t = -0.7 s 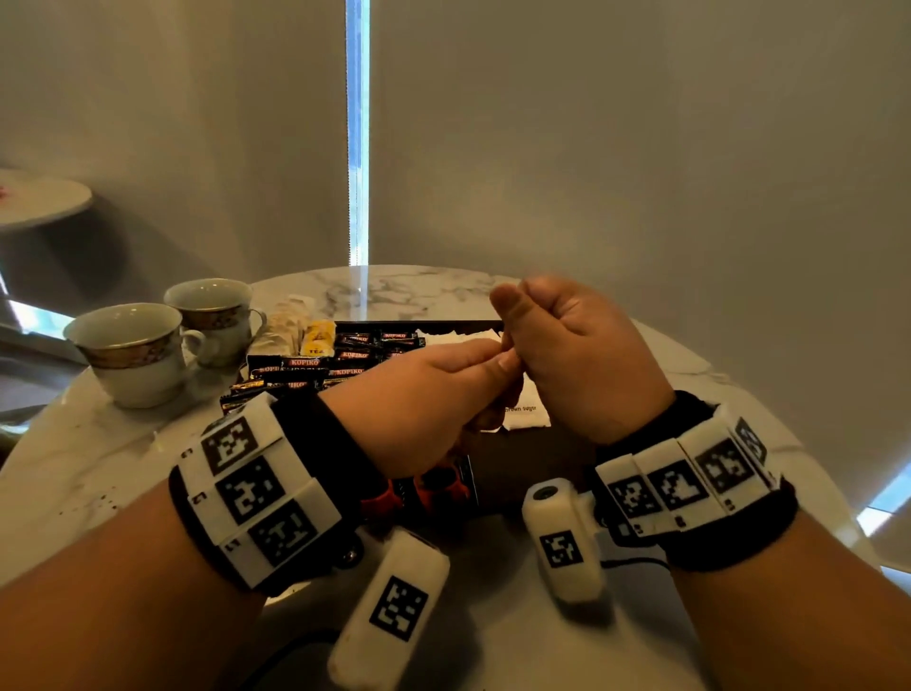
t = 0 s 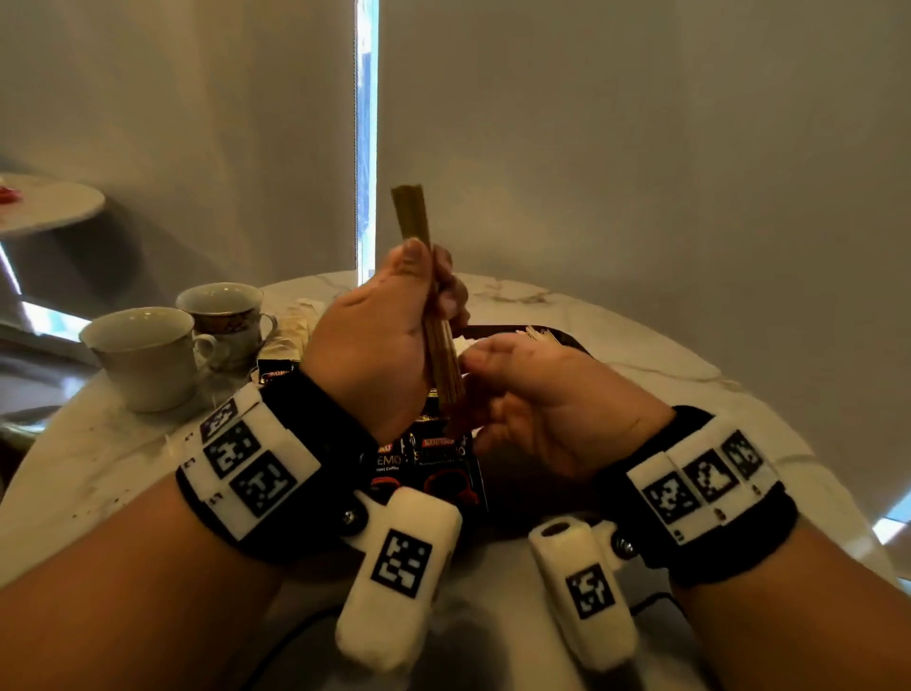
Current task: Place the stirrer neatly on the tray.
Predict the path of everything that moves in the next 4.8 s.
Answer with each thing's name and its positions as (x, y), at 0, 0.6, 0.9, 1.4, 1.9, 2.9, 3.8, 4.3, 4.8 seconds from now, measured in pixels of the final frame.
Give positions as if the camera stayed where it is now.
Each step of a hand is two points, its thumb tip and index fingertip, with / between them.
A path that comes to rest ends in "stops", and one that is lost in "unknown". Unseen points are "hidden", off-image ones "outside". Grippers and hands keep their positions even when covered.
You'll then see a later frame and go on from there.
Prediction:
bundle of wooden stirrers: (430, 296) (425, 321) (414, 345) (538, 294) (578, 339) hidden hidden hidden hidden
dark tray with sachets: (453, 435) (453, 435) (453, 435) (453, 435) (453, 435) (455, 420) (525, 388) (458, 332) (415, 306)
left hand: (415, 238)/(455, 278) (381, 237)/(417, 236) (373, 230)/(386, 235) (362, 231)/(380, 233) (357, 234)/(378, 240) (434, 289)/(451, 296) (527, 438)/(541, 455) (402, 354)/(403, 359) (361, 332)/(357, 331)
right hand: (460, 360)/(447, 367) (447, 379)/(439, 401) (427, 373)/(420, 409) (543, 324)/(526, 324) (589, 365)/(591, 355) (628, 386)/(639, 394) (719, 426)/(735, 427) (620, 377)/(625, 379) (556, 329)/(552, 316)

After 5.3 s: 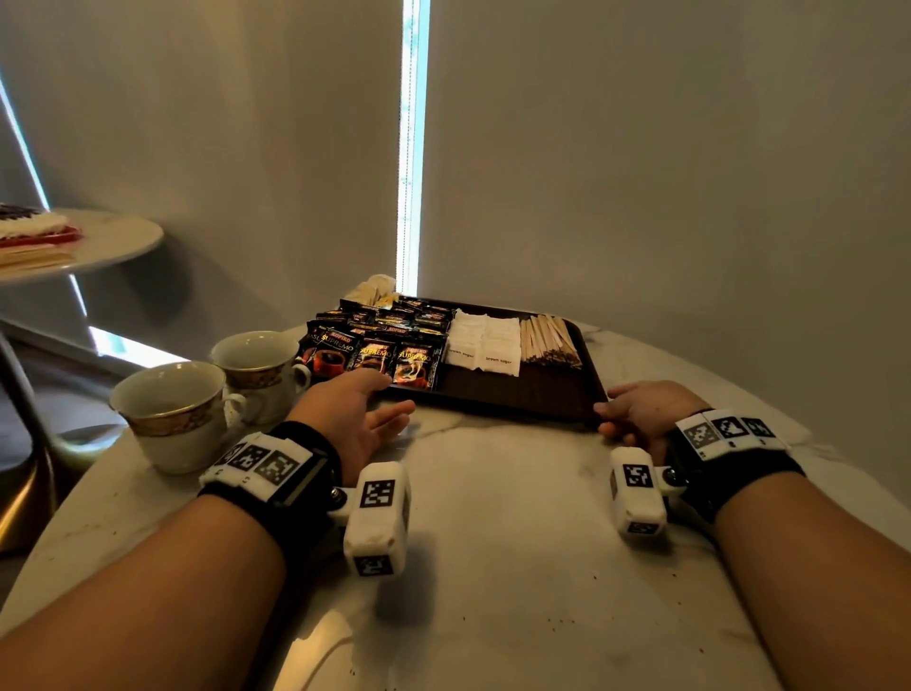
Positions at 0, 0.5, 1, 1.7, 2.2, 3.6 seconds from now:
wide white teacup with gold band: (174, 416) (174, 416) (174, 416) (161, 396) (410, 182) (658, 355)
white teacup with patterned band: (258, 376) (258, 376) (258, 376) (252, 370) (594, 283) (712, 370)
left hand: (396, 382)/(382, 378) (383, 359)/(386, 349) (300, 381)/(293, 395) (237, 386)/(240, 379) (405, 220)/(414, 219) (656, 365)/(653, 371)
right hand: (602, 415)/(606, 400) (595, 392)/(610, 414) (363, 379)/(363, 392) (283, 364)/(277, 394) (632, 291)/(617, 303) (719, 385)/(704, 389)

